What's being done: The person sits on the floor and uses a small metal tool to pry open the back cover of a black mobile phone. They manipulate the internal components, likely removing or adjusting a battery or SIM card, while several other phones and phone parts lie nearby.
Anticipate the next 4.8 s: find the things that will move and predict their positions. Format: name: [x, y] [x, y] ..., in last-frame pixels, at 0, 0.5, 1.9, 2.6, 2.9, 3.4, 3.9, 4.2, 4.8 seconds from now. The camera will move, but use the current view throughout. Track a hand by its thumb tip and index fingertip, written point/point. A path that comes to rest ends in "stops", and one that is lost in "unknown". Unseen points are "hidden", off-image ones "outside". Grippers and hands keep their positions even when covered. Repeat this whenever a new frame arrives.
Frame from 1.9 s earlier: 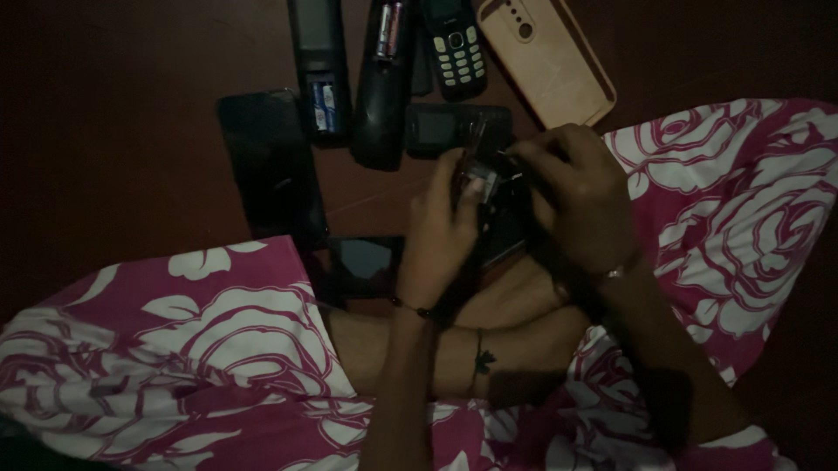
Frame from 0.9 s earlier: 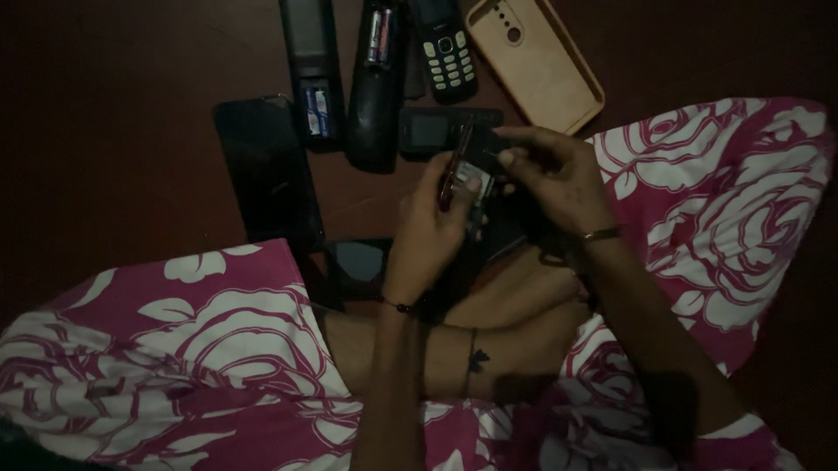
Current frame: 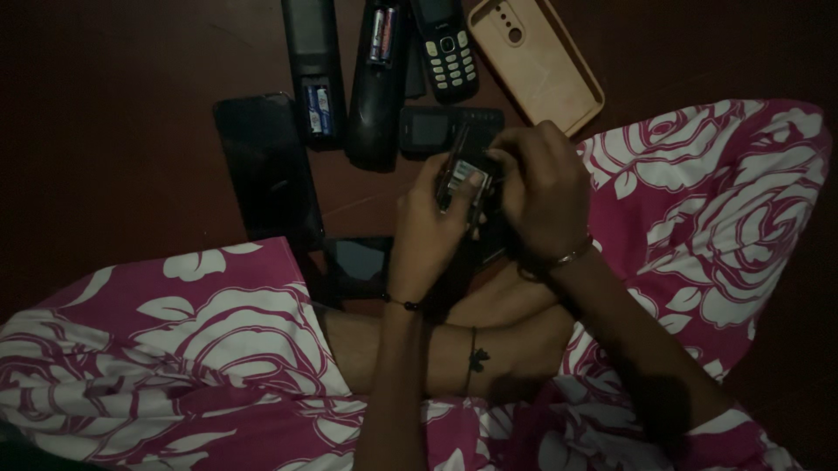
right hand: [504, 149]/[504, 141] [514, 137]/[508, 125] [525, 130]/[527, 110] [495, 153]/[504, 123] [496, 150]/[505, 125] [511, 139]/[503, 123] [493, 145]/[502, 127] [507, 140]/[512, 133] [536, 147]/[541, 121]

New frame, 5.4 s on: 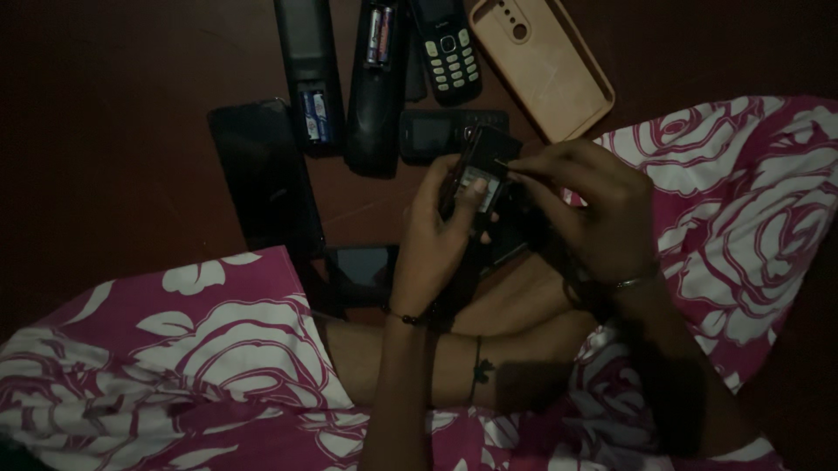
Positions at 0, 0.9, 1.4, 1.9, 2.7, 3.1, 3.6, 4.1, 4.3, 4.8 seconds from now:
black mobile phone with open back and white label: [478, 183] [481, 186] [481, 187] [472, 185] [466, 187] [468, 186] [462, 190] [464, 194] [468, 189] [469, 188]
small thin metal tool: [504, 165] [507, 161] [505, 162] [496, 156] [488, 159] [487, 155] [479, 157] hidden hidden hidden
right hand: [521, 177]/[515, 155] [522, 166]/[532, 152] [516, 165]/[520, 124] [521, 159]/[510, 133] [514, 161]/[498, 131] [504, 166]/[493, 124] [490, 159]/[492, 154] [495, 145]/[497, 137] [498, 135]/[503, 129] [517, 145]/[506, 130]

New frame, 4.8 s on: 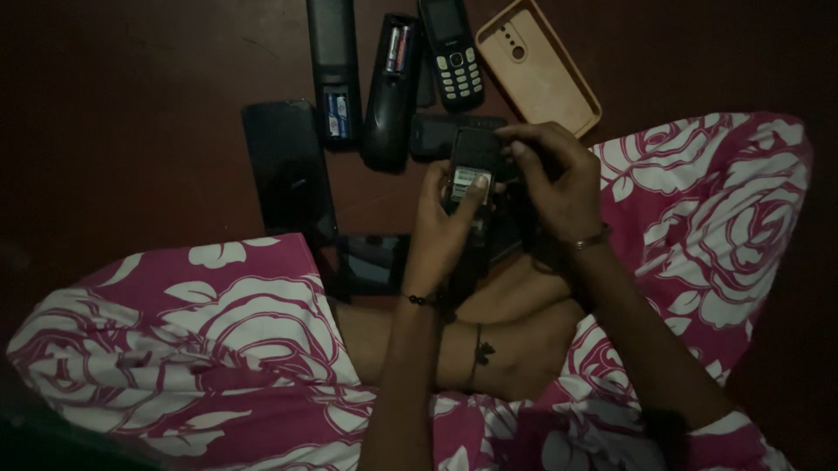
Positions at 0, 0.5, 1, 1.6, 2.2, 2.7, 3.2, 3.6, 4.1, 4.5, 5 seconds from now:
left hand: [483, 179]/[474, 170] [483, 180]/[475, 169] [482, 185]/[470, 162] [481, 191]/[465, 162] [489, 192]/[480, 170] [492, 192]/[485, 175] [492, 194]/[488, 177] [490, 191]/[482, 176] [493, 190]/[482, 174] [492, 193]/[487, 178] [487, 176]/[479, 167]
right hand: [514, 145]/[504, 132] [494, 162]/[494, 143] [489, 165]/[494, 150] [499, 163]/[503, 149] [513, 151]/[509, 142] [500, 167]/[506, 148] [506, 160]/[505, 146] [499, 163]/[504, 137] [498, 159]/[504, 137] [503, 164]/[506, 140] [518, 156]/[503, 136]

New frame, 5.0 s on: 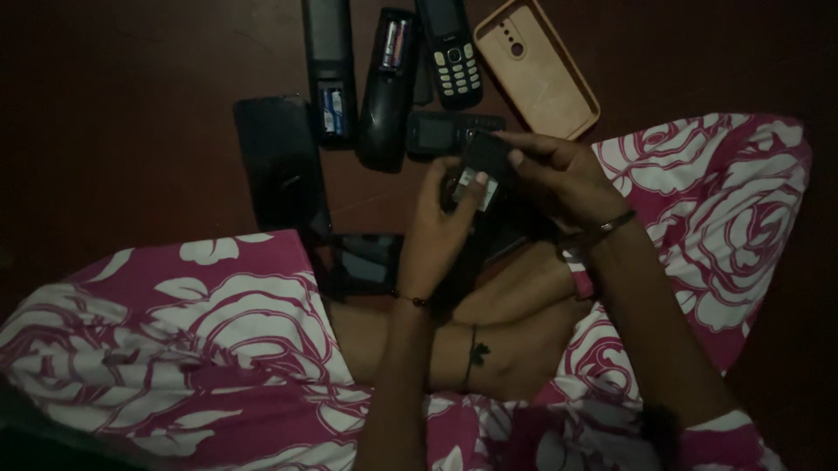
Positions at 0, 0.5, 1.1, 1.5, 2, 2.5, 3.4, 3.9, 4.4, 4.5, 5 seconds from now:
black mobile phone with open back and white label: [479, 186] [483, 215] [470, 202] [471, 219] [484, 210] [483, 215] [490, 205] stops
left hand: [483, 176]/[474, 168] [482, 182]/[473, 165] [440, 172]/[439, 175] [439, 197]/[433, 189] [449, 179]/[462, 184] [450, 173]/[468, 181] [460, 175]/[473, 177] [448, 166]/[467, 179] [451, 166]/[456, 149] [449, 169]/[456, 153] [466, 172]/[461, 148]
right hand: [513, 156]/[497, 137] [501, 176]/[485, 154] [486, 234]/[472, 219] [480, 247]/[492, 210] [498, 241]/[489, 228] [494, 244]/[479, 227] [499, 233]/[488, 216] stops

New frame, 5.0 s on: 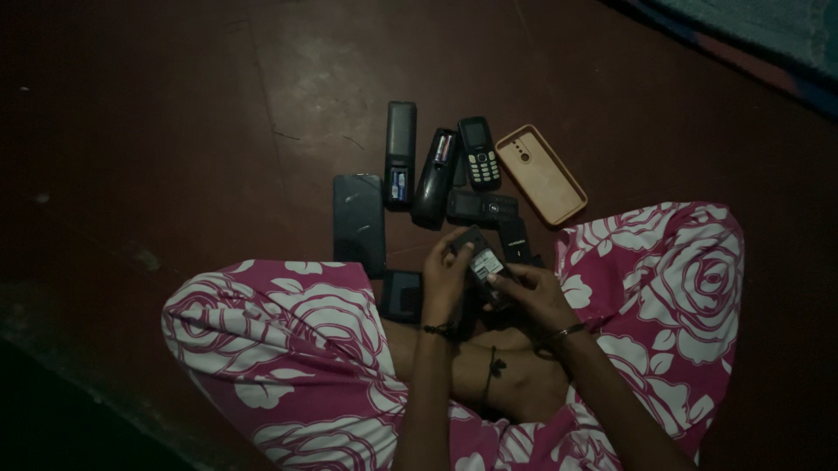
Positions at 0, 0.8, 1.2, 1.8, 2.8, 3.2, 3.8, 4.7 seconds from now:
black mobile phone with open back and white label: [487, 267] [490, 262] [478, 265] [463, 270] stops
small thin metal tool: hidden hidden [506, 248] [459, 239] [464, 244] [466, 245] [463, 240] [473, 247]
left hand: [470, 245]/[468, 231] [459, 238]/[461, 225] [452, 235]/[463, 241] [444, 236]/[458, 233] stops
right hand: [490, 280]/[486, 274] [494, 272]/[485, 269] [517, 245]/[513, 230] [475, 246]/[460, 226] [477, 251]/[461, 233] [471, 251]/[467, 239] [473, 243]/[468, 228] [473, 246]/[484, 235]

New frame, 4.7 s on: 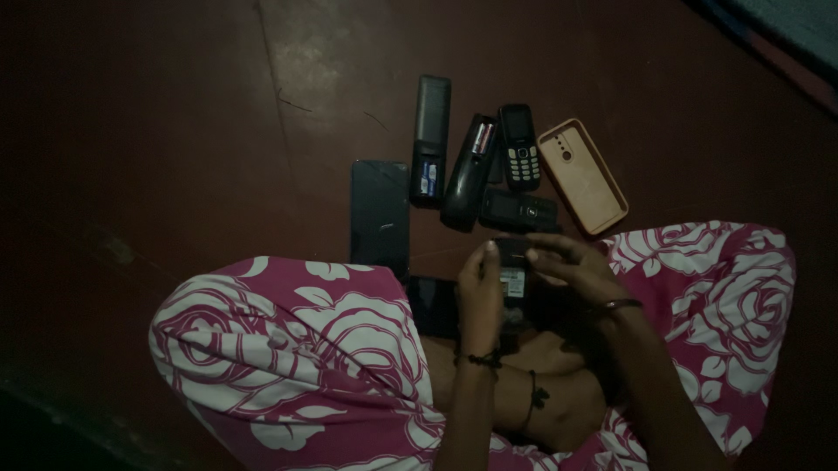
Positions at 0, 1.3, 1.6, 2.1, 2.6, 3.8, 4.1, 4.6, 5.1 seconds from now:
left hand: [491, 243]/[508, 244] [488, 245]/[499, 246] [489, 244]/[502, 246] [492, 247]/[499, 246] [496, 253]/[498, 252] [496, 249]/[506, 251] [503, 248]/[503, 245] [499, 255]/[500, 254] [507, 250]/[498, 249]
right hand: [526, 257]/[530, 241] [546, 256]/[552, 233] [528, 261]/[530, 227] [526, 261]/[527, 231] [532, 273]/[520, 234] [547, 264]/[545, 251] [548, 270]/[542, 252] [530, 269]/[544, 259] [535, 286]/[534, 264]

